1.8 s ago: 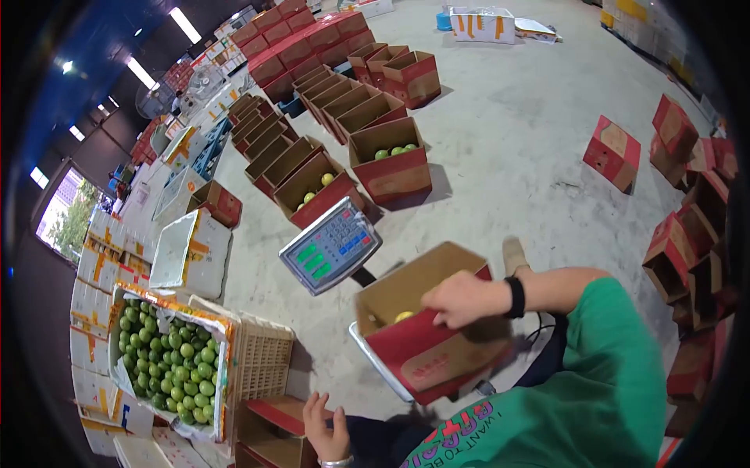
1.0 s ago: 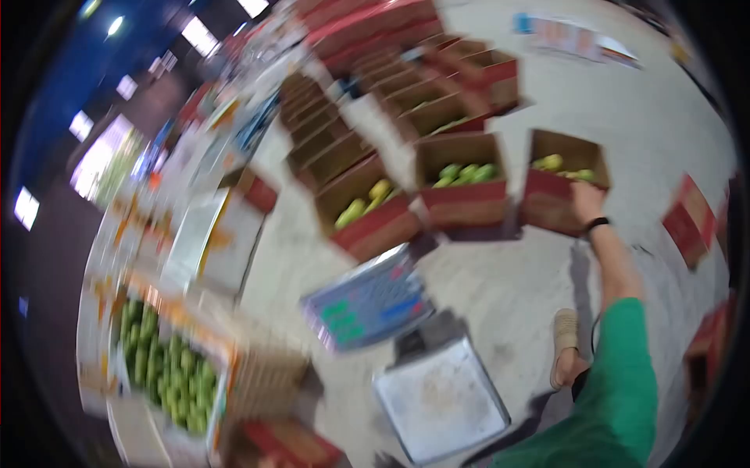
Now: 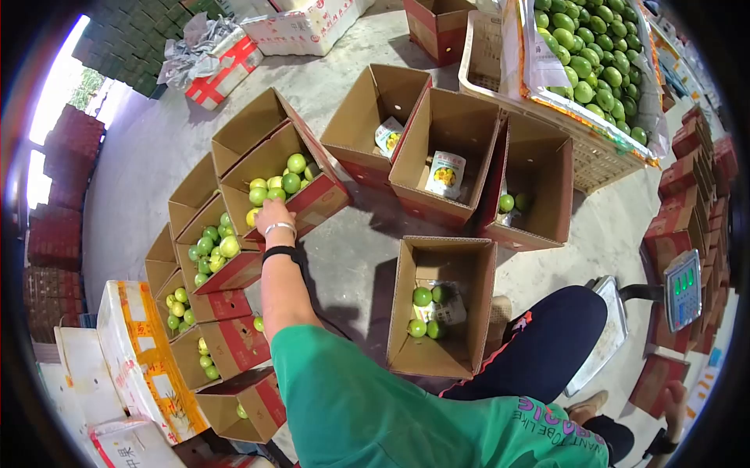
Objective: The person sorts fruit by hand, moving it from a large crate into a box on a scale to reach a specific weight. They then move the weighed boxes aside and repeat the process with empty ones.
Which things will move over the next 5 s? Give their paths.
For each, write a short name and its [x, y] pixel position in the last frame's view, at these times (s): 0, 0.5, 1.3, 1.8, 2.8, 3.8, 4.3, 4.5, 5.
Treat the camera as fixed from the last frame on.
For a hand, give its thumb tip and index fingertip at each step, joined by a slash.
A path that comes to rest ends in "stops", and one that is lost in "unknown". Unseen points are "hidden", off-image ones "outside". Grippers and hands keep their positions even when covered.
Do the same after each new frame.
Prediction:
red cardboard fruit box: [285, 187] [344, 328] outside [679, 373] [627, 362] stops
handful of yellow-green passion fruit: hidden hidden hidden hidden [593, 315] [642, 336] [501, 160] [508, 198] [508, 198]
left hand: [286, 215]/[281, 207] [379, 358]/[372, 354] unknown
right hand: [669, 394]/[669, 391] [651, 373]/[651, 367] [636, 384]/[638, 374] [658, 422]/[660, 416] [635, 349]/[636, 341] [689, 351]/[674, 339] [608, 181]/[586, 180] [669, 259]/[656, 246] [600, 381]/[604, 362]

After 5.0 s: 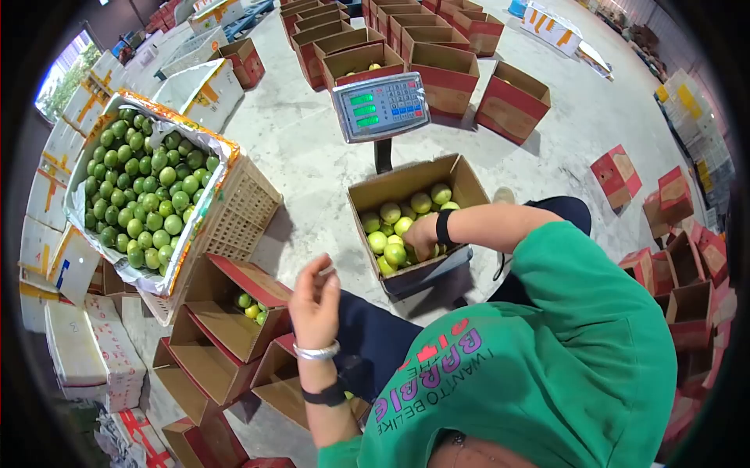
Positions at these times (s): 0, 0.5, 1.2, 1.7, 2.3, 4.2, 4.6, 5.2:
red cardboard fruit box: [420, 225] [420, 225] [475, 235] [515, 119] [497, 122] stops
red cardboard fruit box: outside outside outside outside outside [374, 453] [374, 396] [375, 204]
green passion fruit: hidden [282, 353] [261, 310] hidden hidden hidden hidden hidden
left hand: [334, 280]/[324, 259] [261, 355]/[258, 334] [268, 324]/[260, 317] [300, 298]/[289, 295] outside outside unknown
right hand: [424, 262]/[412, 246] [420, 259]/[409, 208] [504, 219]/[494, 205] [522, 122]/[520, 119] [496, 117]/[496, 118] [331, 447]/[328, 445] unknown

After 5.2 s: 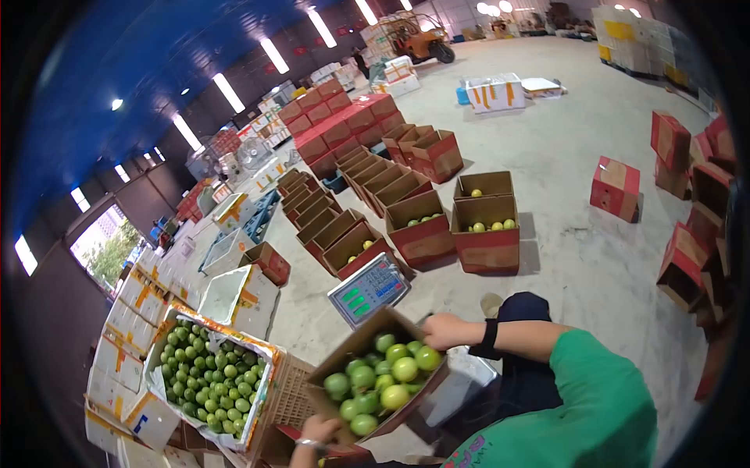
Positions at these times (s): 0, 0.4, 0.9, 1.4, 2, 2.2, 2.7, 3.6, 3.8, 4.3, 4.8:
red cardboard fruit box: [377, 377] [414, 365] [420, 365] stops
handful of yellow-green passion fruit: hidden [427, 364] [428, 374] [431, 371] [435, 367] [418, 366] [291, 466] [315, 454] stops
left hand: [339, 422]/[337, 428] [374, 392]/[356, 384] [422, 398]/[401, 356] [427, 375]/[418, 347] [419, 375]/[394, 364] [399, 385]/[363, 362] outside [418, 388]/[374, 368] [417, 388]/[379, 372] [422, 374]/[380, 367] [419, 362]/[382, 353]
right hand: [431, 341]/[432, 339] [436, 337]/[442, 324] [440, 386]/[418, 366] [429, 385]/[424, 366] [406, 359]/[408, 370] [374, 365]/[374, 371] [261, 452]/[270, 463] [389, 359]/[405, 354] [392, 367]/[401, 368] [390, 362]/[394, 373] [389, 350]/[388, 357]

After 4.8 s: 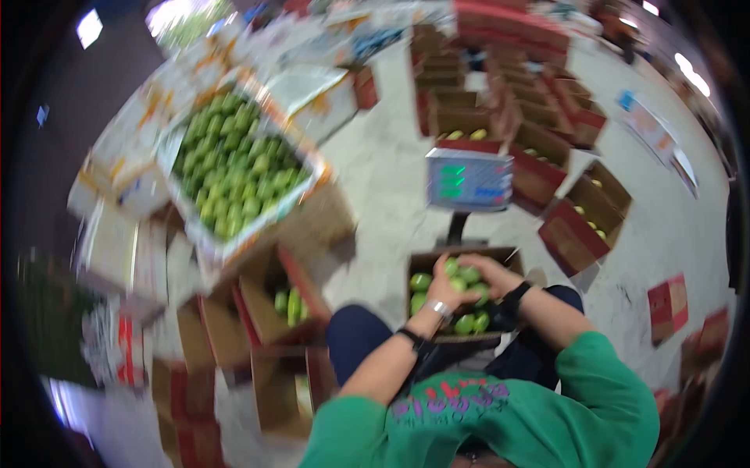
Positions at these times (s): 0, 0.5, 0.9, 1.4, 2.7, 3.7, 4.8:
handful of green passion fruit: [464, 282] [276, 283] [274, 306] [287, 301] [287, 301] hidden hidden
handful of green passion fruit: hidden hidden hidden [460, 292] [471, 307] [264, 312] [294, 308]
left hand: [478, 297]/[446, 255] [287, 301]/[251, 261] [268, 296]/[253, 282] [442, 327]/[453, 291] [468, 287]/[473, 302] [234, 307]/[255, 299] [411, 330]/[409, 317]
right hand: [463, 262]/[454, 266] [266, 257]/[257, 269] [295, 282]/[288, 280] [468, 307]/[473, 276] [479, 296]/[496, 292] [256, 299]/[269, 284] [448, 324]/[444, 287]

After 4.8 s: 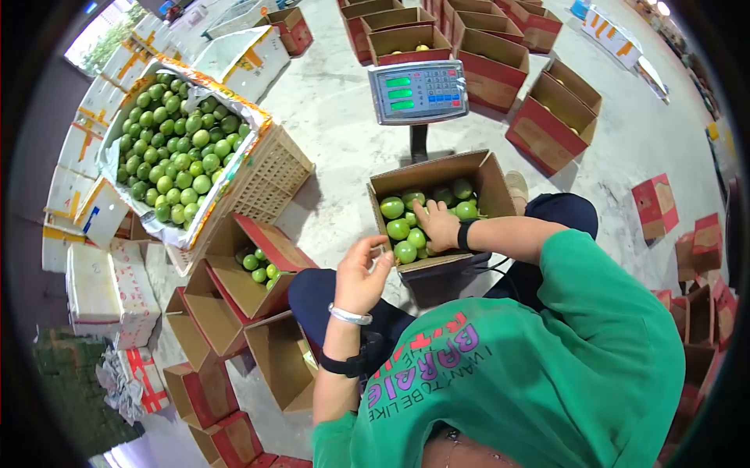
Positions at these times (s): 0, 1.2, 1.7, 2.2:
green passion fruit: [415, 202] [252, 256] [273, 254] [273, 254]
green passion fruit: hidden [392, 202] [392, 202] [360, 291]
left hand: [390, 256]/[384, 243] [246, 251]/[242, 253] [337, 277]/[329, 262] [340, 276]/[353, 265]
right hand: [431, 243]/[417, 204] [468, 252]/[473, 237] [405, 205]/[396, 185] [457, 257]/[461, 206]

